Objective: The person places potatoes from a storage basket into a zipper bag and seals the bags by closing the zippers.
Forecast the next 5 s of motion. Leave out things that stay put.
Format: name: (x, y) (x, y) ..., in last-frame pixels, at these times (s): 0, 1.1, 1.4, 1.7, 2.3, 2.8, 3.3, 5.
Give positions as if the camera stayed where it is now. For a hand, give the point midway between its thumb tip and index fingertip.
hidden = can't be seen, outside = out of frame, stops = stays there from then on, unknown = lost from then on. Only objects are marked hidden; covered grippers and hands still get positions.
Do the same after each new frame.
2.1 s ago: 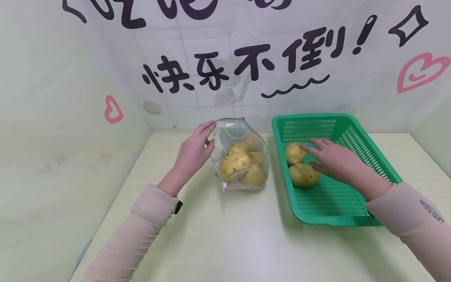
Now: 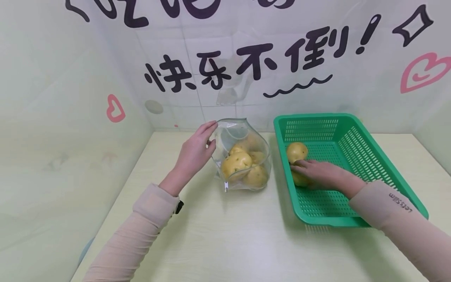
oblong yellow potato: (305, 175) (305, 170) (305, 161) (305, 152) (305, 133) (298, 127) (283, 127) (243, 138)
right hand: (292, 178) (294, 170) (296, 162) (298, 151) (296, 137) (290, 131) (273, 133) (234, 147)

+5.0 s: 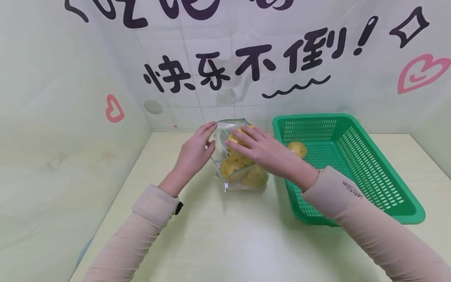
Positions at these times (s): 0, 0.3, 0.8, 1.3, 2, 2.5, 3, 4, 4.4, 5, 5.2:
oblong yellow potato: (242, 138) (242, 139) (234, 144) stops
right hand: (234, 147) (234, 147) (246, 140) (262, 134) (280, 132) (283, 139) (287, 143) (285, 156) (285, 154) (288, 154) (289, 150)

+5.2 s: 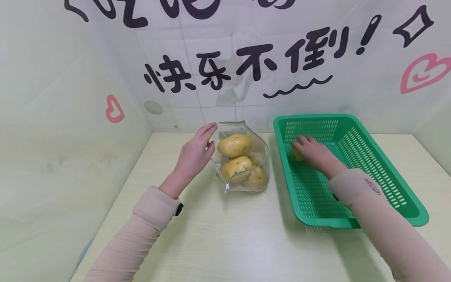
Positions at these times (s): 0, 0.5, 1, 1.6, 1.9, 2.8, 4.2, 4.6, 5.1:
rounder yellow potato: (300, 150) (303, 130) (298, 118) (268, 120) (256, 127) (238, 144) (244, 165) (240, 162) (242, 159)
right hand: (291, 151) (294, 134) (288, 120) (259, 126) (247, 133) (229, 152) (245, 158) (247, 158) (254, 159)

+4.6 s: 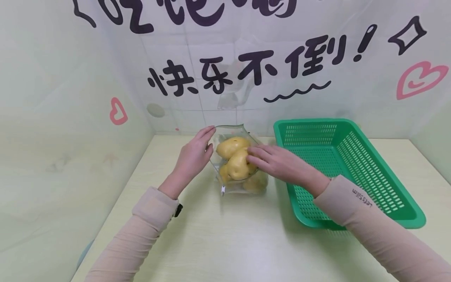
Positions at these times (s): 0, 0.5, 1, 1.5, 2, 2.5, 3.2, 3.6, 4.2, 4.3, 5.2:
clear zipper bag with potatoes: (239, 160) (238, 159) (237, 149) (235, 143) (236, 144) (236, 143) (237, 144) (236, 145) (231, 142) stops
oblong yellow potato: (233, 148) (231, 147) (229, 138) (227, 143) (227, 145) (227, 145) (229, 144) (229, 144) (228, 142) (227, 142) (228, 139)
rounder yellow potato: (242, 163) (244, 160) (247, 162) (242, 160) (243, 160) (243, 159) (242, 158) (242, 158) (237, 157) (233, 157) (228, 150)
left hand: (207, 137) (205, 133) (203, 116) (199, 107) (200, 110) (202, 116) (223, 154) (219, 150) (196, 139) (193, 138) (183, 126)
right hand: (249, 160) (255, 160) (259, 144) (258, 137) (259, 135) (259, 133) (260, 132) (257, 137) (258, 135) (260, 129) (264, 124)

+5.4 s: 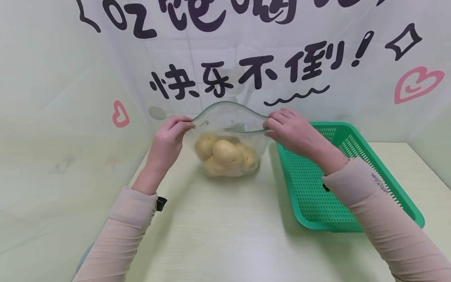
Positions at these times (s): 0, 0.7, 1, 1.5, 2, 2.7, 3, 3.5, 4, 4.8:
rounder yellow potato: (227, 153) (229, 160) (228, 159) (230, 148) (232, 153) (235, 158) (235, 159) (234, 162) stops
left hand: (185, 126) (186, 126) (181, 128) (173, 115) (186, 109) (193, 111) stops
right hand: (260, 131) (265, 132) (264, 127) (276, 118) (272, 114) (220, 104) (200, 112) (206, 113) (200, 117) (205, 120)

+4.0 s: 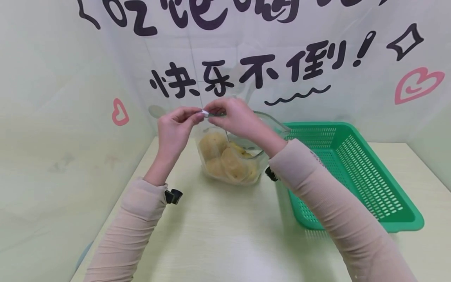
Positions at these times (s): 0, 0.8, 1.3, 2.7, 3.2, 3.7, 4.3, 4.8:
clear zipper bag with potatoes: (234, 148) (235, 148) (232, 147) (225, 146) stops
rounder yellow potato: (235, 163) (235, 163) (233, 159) (223, 151) stops
left hand: (197, 113) (196, 112) (188, 109) (165, 107) (164, 107) stops
right hand: (201, 116) (206, 119) (212, 121) (242, 117) (249, 117) (257, 117) (266, 113) (269, 109)

